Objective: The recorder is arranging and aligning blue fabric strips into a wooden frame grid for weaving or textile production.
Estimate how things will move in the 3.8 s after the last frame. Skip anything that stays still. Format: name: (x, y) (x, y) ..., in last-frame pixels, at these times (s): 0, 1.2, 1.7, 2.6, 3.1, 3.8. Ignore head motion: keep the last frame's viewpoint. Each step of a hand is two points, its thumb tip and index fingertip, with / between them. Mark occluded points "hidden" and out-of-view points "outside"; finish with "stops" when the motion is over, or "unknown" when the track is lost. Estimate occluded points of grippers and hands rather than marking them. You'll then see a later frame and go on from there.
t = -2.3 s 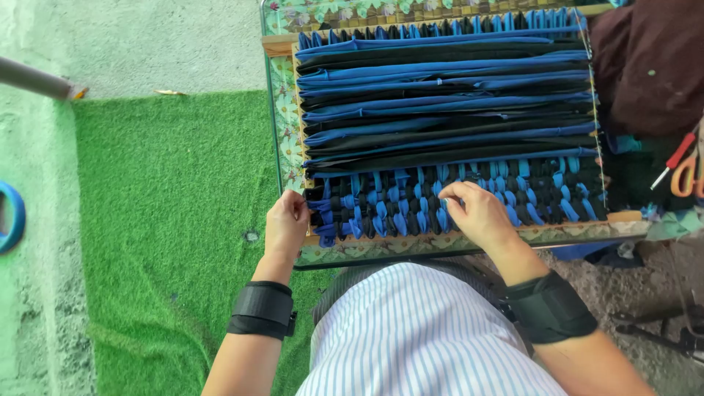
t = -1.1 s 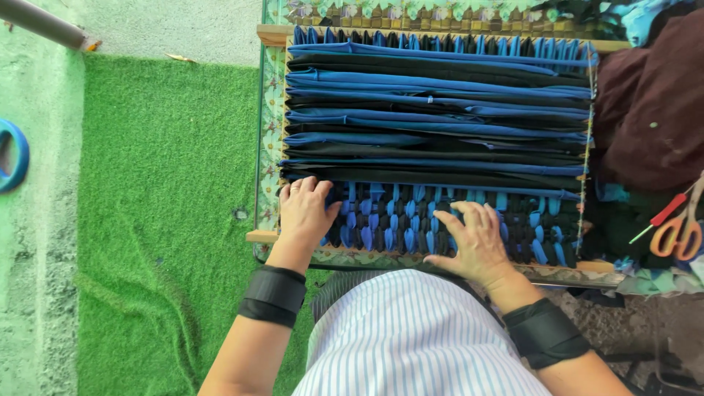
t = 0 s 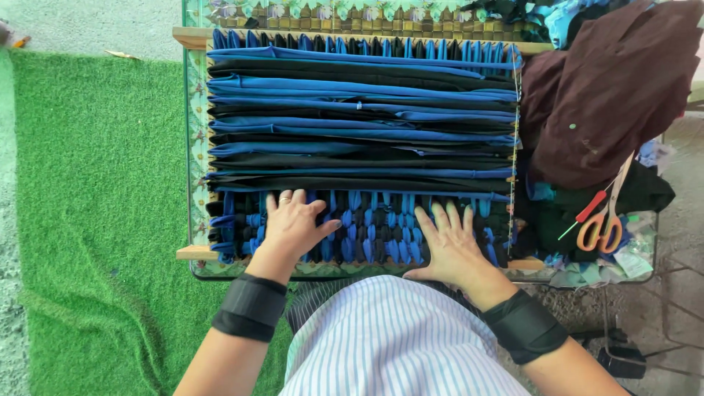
blue and black fabric strip: (361, 188) (377, 188) (368, 190) outside (608, 222) (588, 220)
left hand: (335, 227)/(320, 209) (239, 196)/(237, 179) (224, 192)/(224, 186) (535, 198)/(545, 200) (533, 204)/(519, 199) (525, 209)/(521, 206)
right hand: (407, 277)/(418, 205) (410, 261)/(427, 202) (418, 264)/(426, 202) outside outside (538, 207)/(540, 199)

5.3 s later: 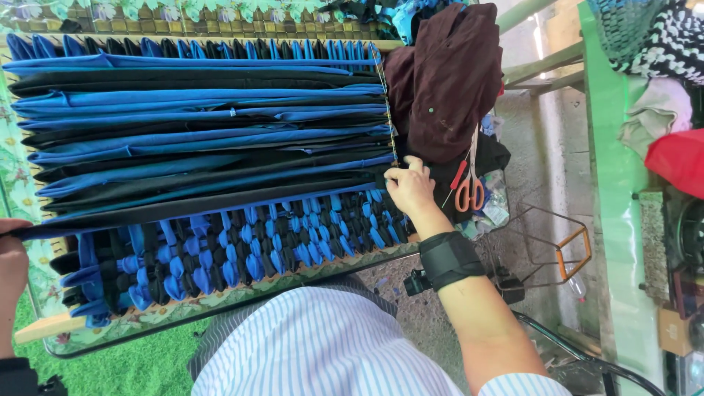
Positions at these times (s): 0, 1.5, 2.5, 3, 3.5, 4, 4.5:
left hand: (7, 242)/(28, 233) (10, 224)/(27, 217) (27, 222)/(37, 215) (23, 225)/(40, 219) (22, 223)/(33, 217) (21, 222)/(36, 214) (17, 234)/(33, 225)
right hand: (388, 182)/(387, 175) (383, 213)/(388, 196) (380, 193)/(381, 190) (392, 209)/(395, 210) (388, 209)/(390, 208) (384, 213)/(386, 201) (409, 219)/(397, 209)

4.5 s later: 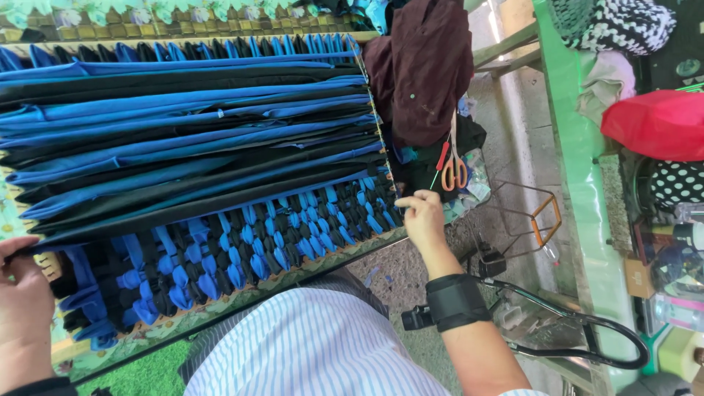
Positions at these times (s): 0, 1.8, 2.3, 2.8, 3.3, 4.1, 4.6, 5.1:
blue and black fabric strip: (215, 205) (506, 188) (385, 188) (368, 179) (368, 165) (197, 210) (282, 165) (508, 174)
left hand: (23, 261)/(39, 250) (365, 183)/(369, 182) (351, 168)/(346, 170) (358, 178)/(359, 177) (364, 174)/(361, 161) (33, 254)/(39, 246) (188, 172)/(202, 157) (368, 174)/(368, 174)

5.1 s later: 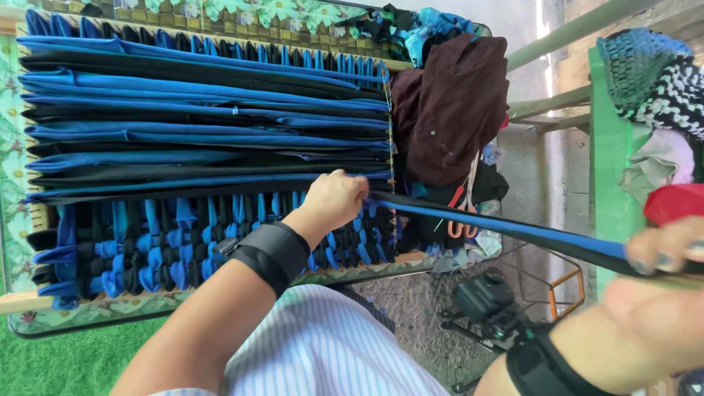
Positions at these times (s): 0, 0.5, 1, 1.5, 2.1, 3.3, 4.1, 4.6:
blue and black fabric strip: (500, 225) (412, 209) (348, 196) (305, 199) (192, 185) (155, 183) (180, 207) (279, 198)
left hand: (360, 193)/(360, 193) (345, 194)/(341, 194) (343, 200)/(345, 188) (239, 205)/(239, 207) (2, 186)/(16, 181) outside (10, 234)/(3, 246) (243, 207)/(240, 181)
right hand: outside/(662, 263) (468, 185)/(468, 164) (352, 201)/(346, 194) (363, 189)/(368, 183) (371, 186)/(367, 171) (333, 170)/(333, 166) (359, 181)/(355, 179) (270, 233)/(287, 96)

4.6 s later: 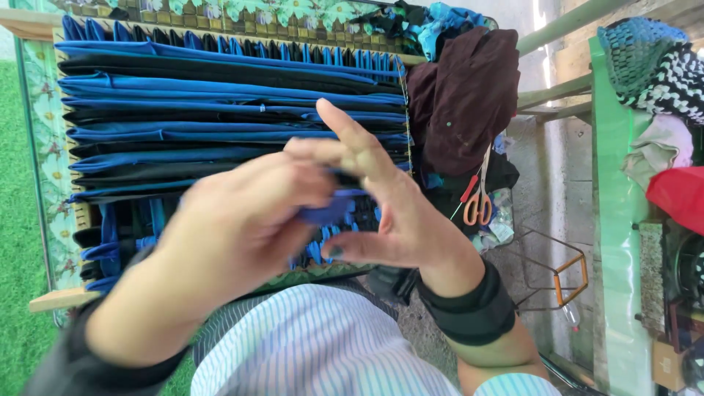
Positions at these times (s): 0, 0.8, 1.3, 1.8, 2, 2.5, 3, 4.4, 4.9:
blue and black fabric strip: (336, 201) (442, 191) (376, 183) (365, 181) (363, 178) (245, 187) (211, 190) (388, 204) (364, 181)
left hand: (301, 209)/(304, 187) (355, 185)/(354, 188) (358, 187)/(356, 185) (363, 185)/(361, 170) (365, 185)/(359, 176) (106, 198)/(107, 194) (43, 200)/(50, 195) (359, 185)/(352, 180) (354, 185)/(361, 171)
right hand: (339, 232)/(351, 111) (506, 164)/(511, 148) (370, 183)/(369, 179) (366, 178)/(369, 180) (367, 178)/(370, 177) (372, 178)/(376, 175) (375, 183)/(371, 173) (398, 179)/(400, 171) (363, 187)/(362, 183)

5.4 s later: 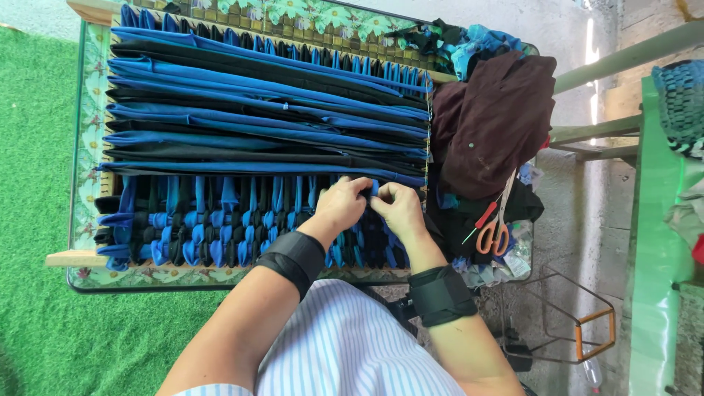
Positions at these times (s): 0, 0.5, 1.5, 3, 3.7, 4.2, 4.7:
blue and black fabric strip: (372, 196) (345, 193) (225, 175) (351, 193) (257, 185) (226, 187) (321, 156)
left hand: (359, 198)/(371, 179) (319, 189)/(316, 179) (95, 160)/(107, 149) (345, 199)/(347, 189) (159, 191)/(165, 179) (92, 185)/(100, 175) (305, 149)/(312, 131)
right hand: (373, 200)/(376, 200) (372, 203)/(379, 197) (356, 185)/(367, 164) (348, 204)/(345, 199) (357, 191)/(363, 187) (355, 189)/(359, 188) (309, 203)/(335, 119)

